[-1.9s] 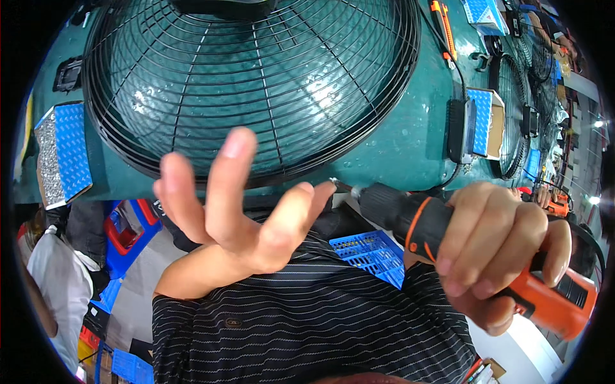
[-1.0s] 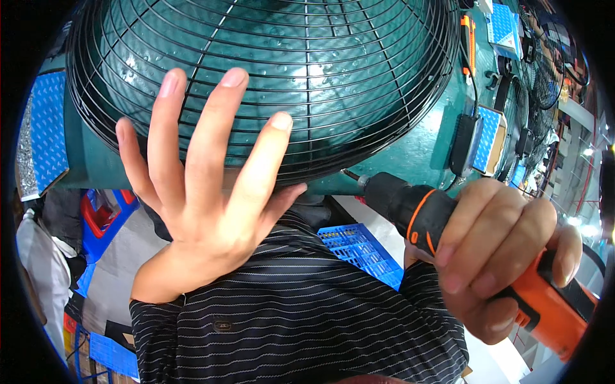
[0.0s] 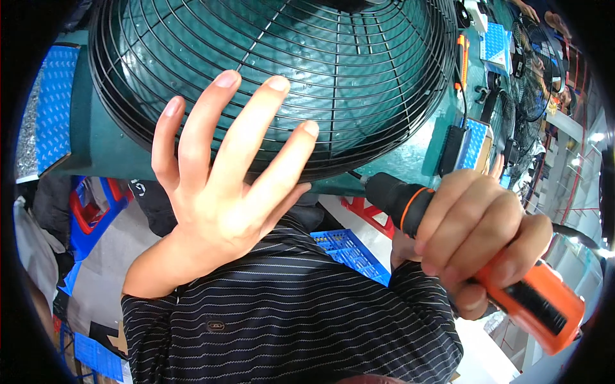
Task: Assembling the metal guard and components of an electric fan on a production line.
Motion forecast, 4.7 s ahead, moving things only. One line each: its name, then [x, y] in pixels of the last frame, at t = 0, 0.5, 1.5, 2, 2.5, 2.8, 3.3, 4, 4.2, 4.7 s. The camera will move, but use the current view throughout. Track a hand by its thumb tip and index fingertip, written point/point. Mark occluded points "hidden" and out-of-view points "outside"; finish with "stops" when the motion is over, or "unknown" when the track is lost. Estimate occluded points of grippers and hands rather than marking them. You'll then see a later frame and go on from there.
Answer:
orange and black electric screwdriver: [471, 252] [488, 225] [475, 251] [479, 235] [451, 309] [447, 310] [446, 308] [433, 294] [430, 293] [420, 301]
small silver screw: hidden hidden hidden hidden [288, 265] [287, 260] [318, 281] [329, 222] [324, 221] [312, 222]
left hand: [296, 179]/[302, 126] [168, 166]/[201, 81] unknown
right hand: [446, 311]/[509, 278] [490, 226]/[514, 190] [445, 219]/[476, 209] [458, 214]/[484, 197] [493, 340]/[520, 301] [486, 339]/[516, 298] [472, 340]/[507, 299] [431, 353]/[484, 316] [432, 356]/[481, 315] [418, 357]/[488, 319]

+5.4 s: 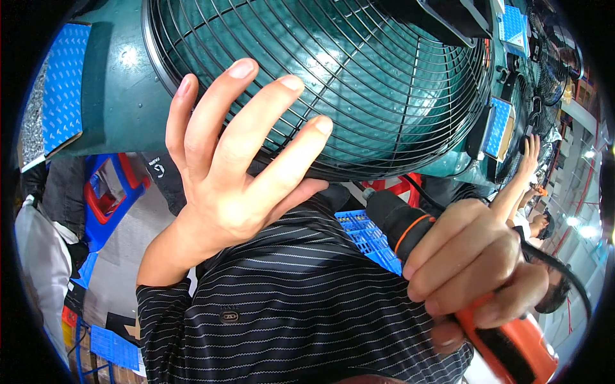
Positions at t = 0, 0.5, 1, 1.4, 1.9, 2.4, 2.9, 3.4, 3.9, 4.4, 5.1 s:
orange and black electric screwdriver: [459, 280] [509, 214] [489, 127] [513, 204] [512, 198] [495, 272] [491, 279] [491, 277] [486, 274] [483, 246] [479, 239]
black wire fan guard with motor housing and handle: [325, 56] [340, 37] outside [314, 15] stops
small silver screw: hidden hidden hidden hidden hidden [282, 206] [320, 209] [343, 234] [347, 219] [354, 166] [333, 170]
left hand: [313, 181]/[317, 123] [219, 147]/[269, 45] [332, 168]/[333, 87] unknown
right hand: [418, 342]/[490, 323] [511, 221]/[520, 183] [482, 105]/[478, 92] [523, 196]/[535, 170] [515, 186]/[531, 170] [531, 318]/[557, 274] [527, 328]/[557, 277] [523, 324]/[555, 274] [499, 328]/[539, 290] [475, 331]/[534, 289] [497, 330]/[566, 246]

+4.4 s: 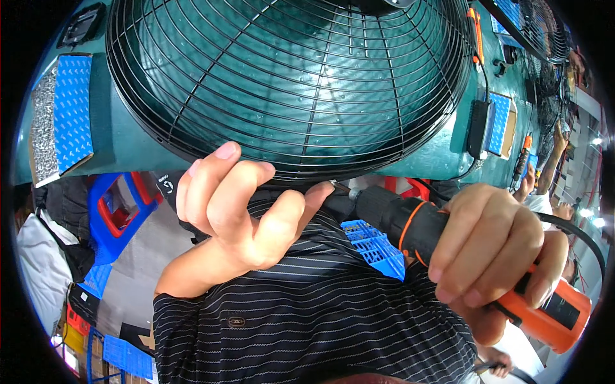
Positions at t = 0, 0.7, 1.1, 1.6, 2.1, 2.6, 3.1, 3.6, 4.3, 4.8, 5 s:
orange and black electric screwdriver: [471, 255] [455, 253] [442, 280] [446, 284] [461, 187] [494, 93] [516, 219] [517, 214] [485, 285] stops
black wire fan guard with motor housing and handle: [293, 53] [293, 53] [293, 53] [293, 53] [304, 31] [305, 22] [304, 33] stops
small silver screw: [333, 181] [308, 187] [303, 190] [300, 189] [325, 184] hidden hidden hidden hidden hidden hidden
small silver screw: hidden hidden hidden hidden hidden hidden hidden hidden [312, 224] [329, 248] [335, 242]
left hand: [317, 185]/[288, 197] [277, 183]/[286, 113] [275, 177]/[293, 119] [283, 181]/[294, 120] [139, 12]/outside [247, 203]/[147, 141] [43, 126]/[42, 121] [45, 154]/[42, 149] [302, 222]/[305, 218] [304, 223]/[313, 218] [316, 228]/[321, 218]
right hand: [465, 344]/[525, 303] [477, 348]/[555, 261] [448, 367]/[542, 308] [411, 359]/[454, 368] [453, 181]/[454, 151] [499, 70]/[482, 54] [509, 200]/[529, 176] [510, 202]/[529, 164] [527, 336]/[557, 280] [518, 338]/[554, 282] [511, 335]/[550, 283]

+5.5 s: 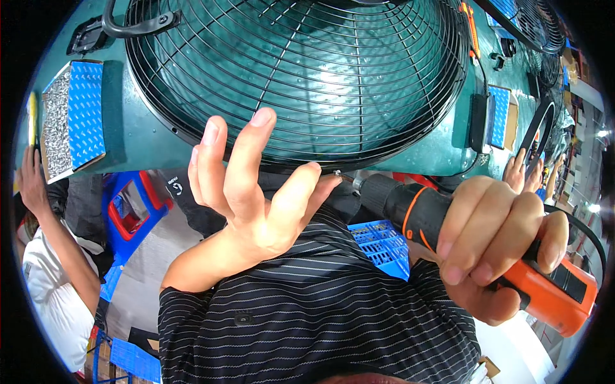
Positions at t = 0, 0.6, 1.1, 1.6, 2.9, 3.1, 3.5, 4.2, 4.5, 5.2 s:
orange and black electric screwdriver: [479, 245] [451, 253] [433, 254] [435, 266] [496, 118] [496, 101] [519, 197] [527, 229] [483, 276] [472, 260]
black wire fan guard with motor housing and handle: [300, 48] [300, 48] [300, 48] [300, 48] [305, 18] [313, 23] [304, 41] stops
small silver screw: [337, 173] [314, 170] [301, 169] [304, 172] hidden hidden hidden hidden hidden hidden
left hand: [326, 173]/[308, 162] [290, 175]/[264, 115] [286, 177]/[272, 123] [290, 178]/[274, 122] [206, 78]/[142, 51] [194, 160]/[116, 120] [63, 122]/[61, 108] [80, 168]/[71, 159] [295, 243]/[301, 232] [304, 208]/[312, 217]
right hand: [493, 322]/[546, 258] [440, 349]/[540, 266] [409, 341]/[507, 308] [406, 345]/[494, 345] [486, 109]/[478, 91] [501, 82]/[488, 70] [509, 177]/[527, 155] [538, 232]/[552, 197] [532, 304]/[550, 249] [519, 293]/[540, 238]

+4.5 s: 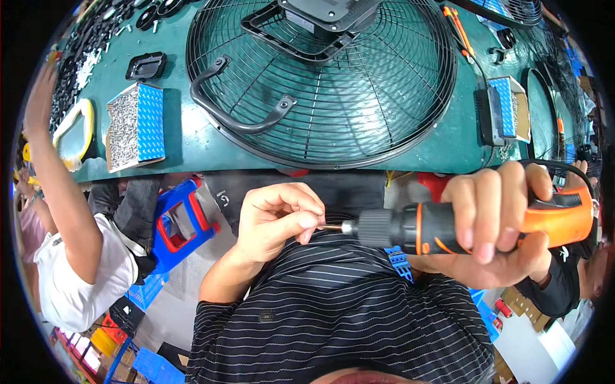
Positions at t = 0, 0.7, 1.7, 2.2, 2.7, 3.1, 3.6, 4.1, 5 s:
orange and black electric screwdriver: [476, 226] [459, 210] [455, 216] [461, 201] [409, 173] [369, 178] [355, 184] [389, 205] [518, 165]
small silver screw: [320, 226] hidden hidden [334, 172] [317, 154] [296, 153] [293, 154] [300, 163] hidden
left hand: [312, 220]/[317, 209] [323, 197]/[331, 207] [326, 194]/[335, 207] [333, 189]/[312, 183] [334, 177]/[302, 170] [298, 176]/[250, 136] [272, 169]/[256, 110] [251, 132]/[254, 104] [144, 126]/[129, 106]
right hand: [544, 251]/[543, 180] [523, 239]/[521, 167] [516, 250]/[527, 175] [505, 251]/[529, 173] [416, 260]/[457, 146] [365, 254]/[404, 151] [348, 256]/[363, 181] [373, 277]/[367, 266] [509, 140]/[532, 131]

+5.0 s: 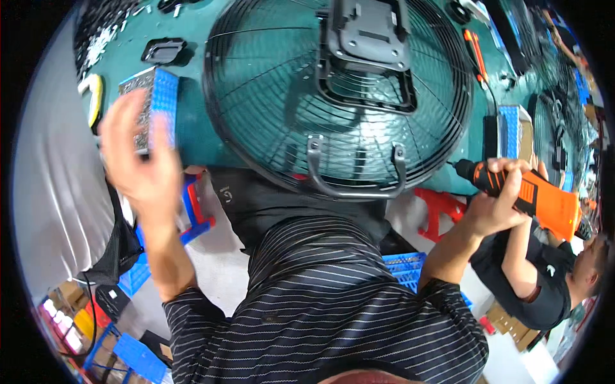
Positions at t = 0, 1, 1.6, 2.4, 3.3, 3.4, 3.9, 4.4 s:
orange and black electric screwdriver: [519, 192] [533, 257] [475, 261] [465, 246] [453, 230] [453, 231] [427, 253] [398, 243]
left hand: [161, 114]/[147, 90] [219, 171]/[208, 165] [324, 230]/[326, 218] [334, 231]/[336, 223] [331, 238]/[341, 225] [334, 240]/[342, 225] [330, 205]/[311, 193] [318, 197]/[296, 168]
right hand: [514, 168]/[535, 162] [547, 282]/[574, 230] [517, 308]/[549, 228] [509, 291]/[537, 210] [481, 274]/[512, 192] [480, 277]/[513, 193] [422, 328]/[487, 265] [376, 319]/[443, 249]

